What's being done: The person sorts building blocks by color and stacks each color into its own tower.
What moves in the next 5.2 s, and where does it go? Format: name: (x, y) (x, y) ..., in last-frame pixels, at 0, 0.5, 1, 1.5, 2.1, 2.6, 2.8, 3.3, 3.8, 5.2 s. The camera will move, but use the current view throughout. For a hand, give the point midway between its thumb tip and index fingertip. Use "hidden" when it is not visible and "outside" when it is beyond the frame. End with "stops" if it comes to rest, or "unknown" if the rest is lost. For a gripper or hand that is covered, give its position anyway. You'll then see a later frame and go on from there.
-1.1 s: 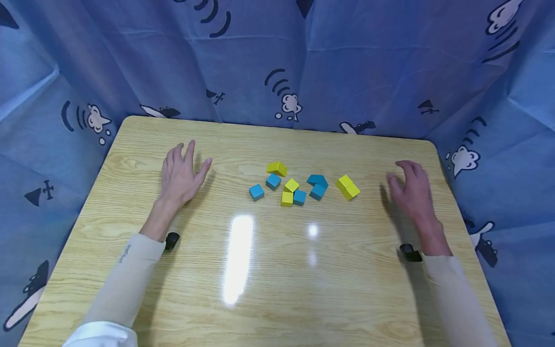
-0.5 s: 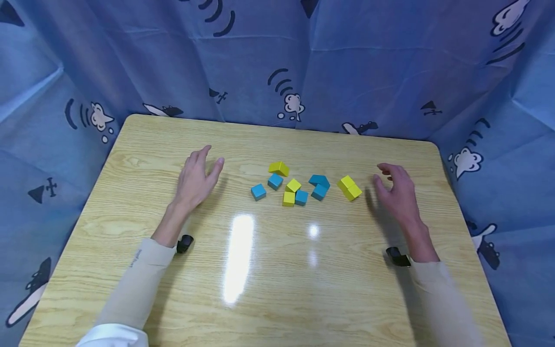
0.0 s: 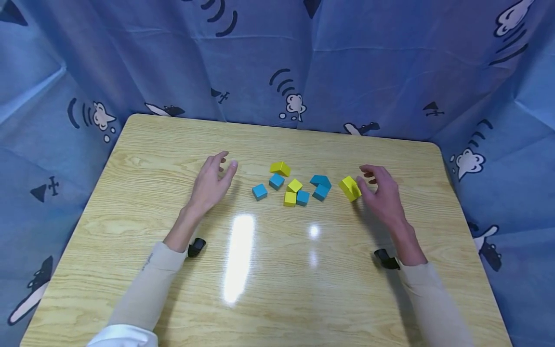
blue cube: (260, 192) (260, 192) (260, 192) (259, 190) (261, 194) (265, 204) (267, 206) (270, 216) (269, 221) (263, 221)
left hand: (242, 157) (258, 165) (268, 177) (275, 189) (275, 193) (278, 204) (278, 208) (279, 217) (275, 223) (270, 224)
right hand: (368, 173) (353, 177) (337, 183) (323, 190) (308, 198) (301, 206) (297, 210) (285, 216) (280, 223) (275, 220)

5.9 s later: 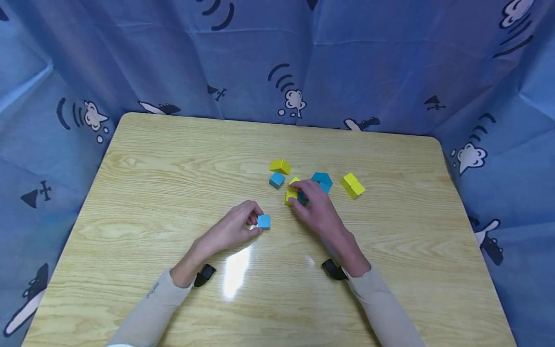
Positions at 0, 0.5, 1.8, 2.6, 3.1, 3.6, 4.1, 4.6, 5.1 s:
blue cube: (303, 197) (303, 196) (290, 220) (282, 221) stops
right hand: (300, 193) (309, 195) (301, 219) (291, 221) (291, 220) (290, 221) (289, 220) (294, 198) (289, 182)

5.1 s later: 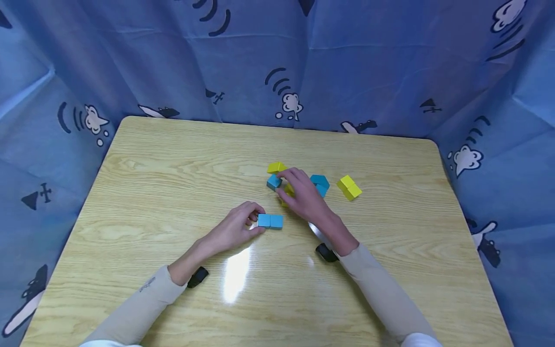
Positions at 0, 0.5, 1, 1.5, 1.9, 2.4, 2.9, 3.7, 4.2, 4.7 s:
blue cube: (273, 182) (272, 183) (273, 186) (272, 191) (271, 198) (270, 208) (266, 216) stops
right hand: (286, 184) (280, 182) (279, 185) (280, 192) (282, 201) (281, 211) (278, 218) (276, 220) (276, 220) (289, 203)

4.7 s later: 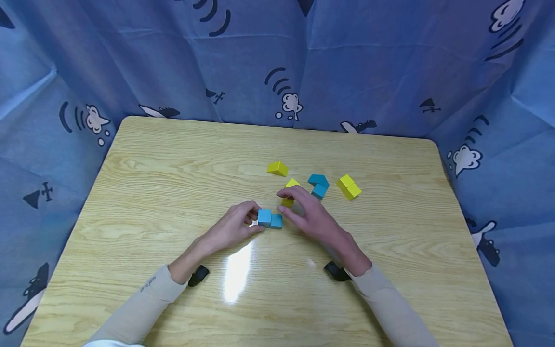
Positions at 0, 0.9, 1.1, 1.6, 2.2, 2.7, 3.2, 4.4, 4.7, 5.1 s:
blue cube: (319, 192) (319, 192) (319, 192) (319, 192) (318, 196) (313, 201) (304, 205) (278, 217) stops
right hand: (288, 202) (298, 193) (304, 190) (320, 190) (324, 196) (322, 202) (314, 204) (287, 217) stops

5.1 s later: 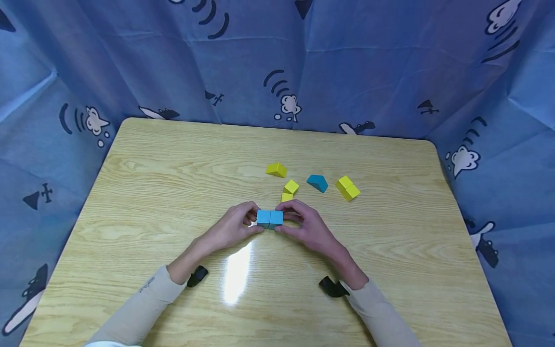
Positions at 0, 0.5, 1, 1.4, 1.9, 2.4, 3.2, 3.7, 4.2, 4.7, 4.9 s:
blue triangular block: (317, 182) (317, 182) (317, 182) (317, 182) (316, 181) (314, 183) (300, 189) (283, 200) (271, 212) stops
right hand: (286, 220) (295, 213) (318, 188) (326, 180) (327, 180) (324, 184) (310, 191) (293, 202) (281, 215) stops

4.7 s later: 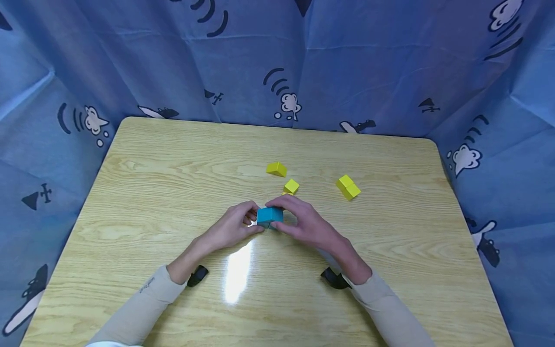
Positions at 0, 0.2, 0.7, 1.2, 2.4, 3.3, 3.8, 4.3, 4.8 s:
yellow cube: (291, 186) (291, 186) (291, 186) (291, 186) (291, 186) (300, 192) (306, 199) (310, 207) (315, 215)
left hand: (272, 223) (272, 223) (272, 223) (272, 223) (276, 218) (291, 212) (306, 221) (319, 232) (326, 232)
right hand: (279, 216) (279, 216) (285, 218) (283, 219) (303, 191) (304, 194) (313, 199) (320, 206) (325, 216)

